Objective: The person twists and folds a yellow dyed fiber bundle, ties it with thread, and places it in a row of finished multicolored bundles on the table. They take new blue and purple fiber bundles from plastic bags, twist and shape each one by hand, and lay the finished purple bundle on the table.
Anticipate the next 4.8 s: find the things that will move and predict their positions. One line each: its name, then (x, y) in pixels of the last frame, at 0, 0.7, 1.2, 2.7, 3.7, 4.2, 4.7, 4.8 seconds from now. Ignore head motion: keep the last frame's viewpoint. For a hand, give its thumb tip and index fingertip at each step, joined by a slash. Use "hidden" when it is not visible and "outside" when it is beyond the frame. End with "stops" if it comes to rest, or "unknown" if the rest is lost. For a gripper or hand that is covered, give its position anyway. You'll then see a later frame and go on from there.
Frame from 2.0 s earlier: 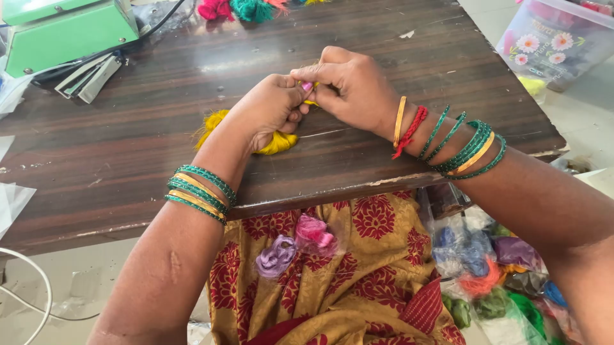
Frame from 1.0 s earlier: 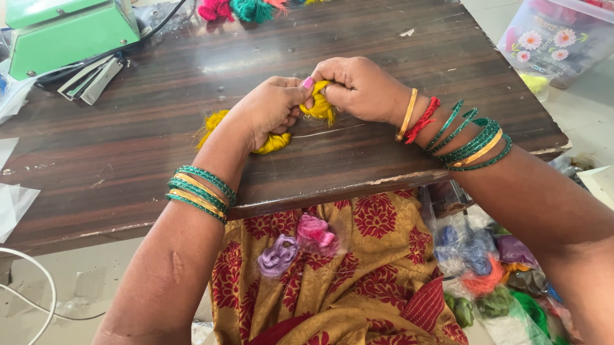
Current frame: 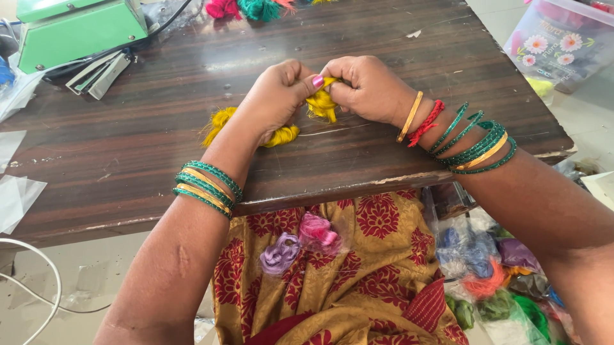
yellow fiber bundle: (317, 103) (316, 89) (309, 84) (352, 75) (315, 73) (305, 89) (304, 50) (288, 59)
left hand: (321, 80)/(318, 88) (315, 66)/(317, 79) (309, 63)/(313, 77) (329, 96)/(325, 97) (238, 83)/(229, 84) (246, 117)/(234, 86) (295, 73)/(294, 89) (271, 63)/(267, 85)
right hand: (329, 89)/(318, 92) (329, 73)/(341, 58) (324, 79)/(321, 70) (415, 11)/(398, 14) (397, 53)/(397, 50) (371, 49)/(366, 44) unknown

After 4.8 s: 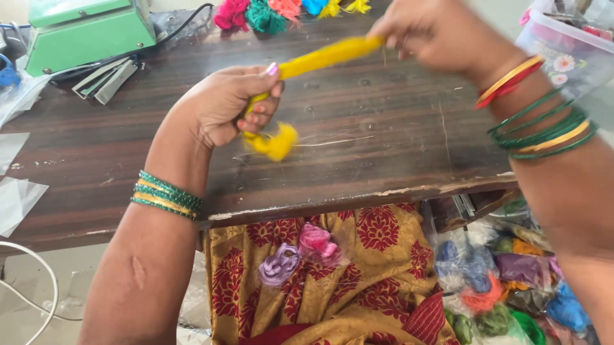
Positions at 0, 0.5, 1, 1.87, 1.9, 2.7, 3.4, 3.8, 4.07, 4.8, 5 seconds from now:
yellow fiber bundle: (293, 69) (291, 112) (311, 109) (303, 97) (305, 98) (305, 106) (297, 101) (312, 85) (294, 69) (290, 69) (298, 68)
left hand: (277, 73)/(272, 94) (288, 74)/(300, 73) (316, 99)/(329, 110) (301, 94)/(296, 85) (302, 95)/(296, 86) (299, 85)/(301, 92) (303, 80)/(298, 83) (312, 100)/(306, 100) (293, 76)/(295, 90) (273, 49)/(294, 38) (294, 57)/(306, 31)
right hand: (393, 41)/(374, 36) (316, 106)/(303, 100) (323, 90)/(299, 76) (319, 99)/(296, 69) (318, 98)/(295, 73) (316, 98)/(310, 85) (311, 94)/(313, 79) (342, 50)/(340, 46) (328, 63)/(336, 45) (306, 115)/(297, 82) (303, 116)/(300, 59)

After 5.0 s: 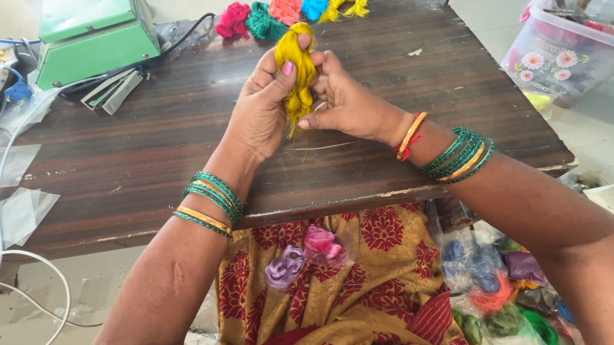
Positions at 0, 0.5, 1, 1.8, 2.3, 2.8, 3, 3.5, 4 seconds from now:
yellow fiber bundle: (297, 75) (292, 86) (297, 71) (293, 80) (300, 84) (312, 85) (317, 86) (247, 32) (206, 7)
left hand: (293, 65)/(304, 39) (285, 65)/(278, 31) (308, 74)/(298, 27) (293, 68)/(288, 34) (316, 105)/(313, 69) (320, 114)/(317, 77) (320, 118)/(315, 81) (250, 52)/(246, 35) (218, 27)/(205, 11)
right hand: (304, 121)/(299, 66) (305, 114)/(289, 86) (296, 116)/(286, 97) (319, 89)/(321, 83) (314, 105)/(312, 97) (316, 104)/(319, 88) (320, 101)/(330, 69) (344, 78)/(338, 45) (354, 110)/(343, 103)

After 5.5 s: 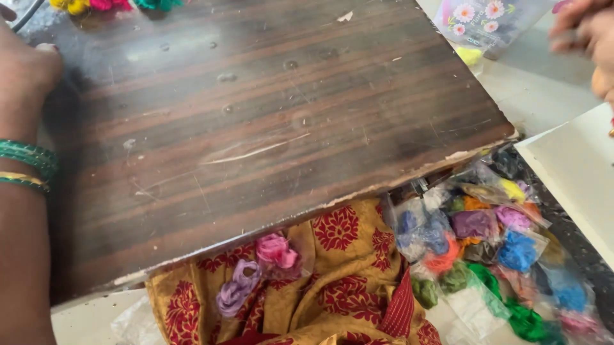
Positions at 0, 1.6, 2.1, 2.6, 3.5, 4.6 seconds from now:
empty clear plastic bag: hidden hidden (342, 11) (410, 209) hidden hidden
loose yellow thread: hidden hidden hidden (437, 138) (490, 111) (490, 111)
left hand: (44, 50)/(12, 27) (103, 76)/(73, 61) (286, 101)/(288, 88) (370, 214)/(394, 191) (379, 191)/(427, 120) (387, 196)/(421, 142)
right hand: (573, 39)/(567, 30) (547, 125)/(547, 126) (392, 30)/(390, 42) (550, 52)/(533, 69) (412, 111)/(410, 91) (497, 110)/(494, 102)

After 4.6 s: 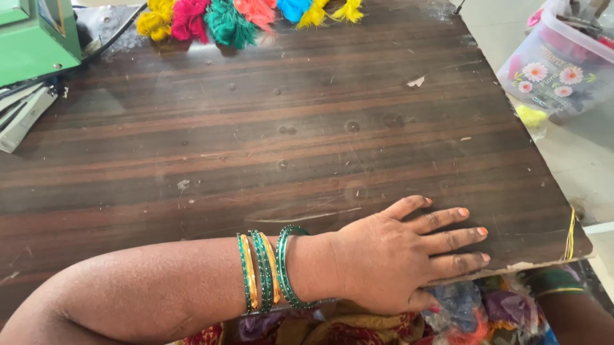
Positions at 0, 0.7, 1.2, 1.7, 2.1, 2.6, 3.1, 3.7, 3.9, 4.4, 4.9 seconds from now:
plastic bag of red fiber: hidden (560, 162) (529, 176) outside hidden outside outside outside stops
plastic bag of black fiber: hidden (598, 170) (610, 174) (588, 226) (550, 340) hidden hidden hidden hidden hidden hidden
loose yellow thread: (570, 235) (570, 235) (570, 235) (523, 255) (503, 317) (503, 317) (503, 317) (503, 317) (503, 317) (503, 317) (466, 291)
left hand: (431, 308)/(484, 260) (436, 303)/(488, 256) (469, 252)/(459, 145) (398, 207)/(395, 185) (349, 211)/(354, 197) (293, 143)/(287, 142) (292, 130)/(288, 119) (293, 143)/(286, 111) (291, 146)/(283, 112) (288, 152)/(282, 121) (267, 125)/(299, 124)
right hand: (559, 188)/(556, 178) outside outside outside (610, 303)/(606, 289) (449, 235)/(446, 204) (470, 113)/(473, 105) (485, 319)/(465, 296) (440, 302)/(429, 285) (428, 313)/(432, 288) (557, 239)/(555, 183)

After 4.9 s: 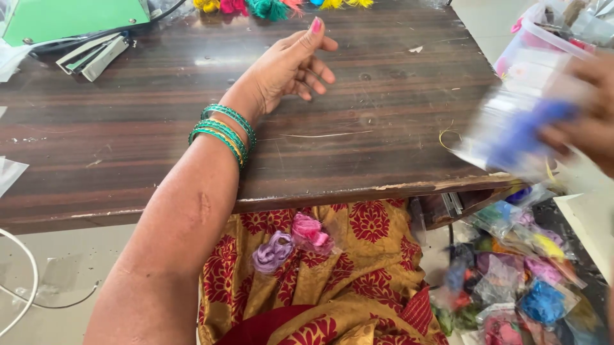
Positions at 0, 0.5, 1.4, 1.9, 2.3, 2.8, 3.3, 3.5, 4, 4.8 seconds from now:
royal blue fiber bundle: (528, 132) (346, 82) (351, 79) (373, 89) (400, 97) (407, 124) (410, 120) (413, 58) (428, 70) (457, 49)
small clear zip bag: (518, 115) (340, 69) (344, 62) (366, 75) (385, 83) (388, 125) (393, 103) (406, 51) (408, 82) (213, 98)
loose yellow thread: (449, 141) (524, 125) (511, 155) (511, 155) (511, 155) hidden hidden hidden hidden hidden
left hand: (320, 27)/(331, 50) (336, 78)/(332, 62) (321, 61)/(316, 57) (336, 70)/(324, 71) (366, 81)/(357, 78) (365, 95)/(360, 91) (384, 86)/(359, 90) (391, 87)/(378, 58) (370, 82)/(367, 77) (168, 97)/(174, 78)
right hand: (508, 113)/(504, 77) (360, 76)/(361, 63) unknown

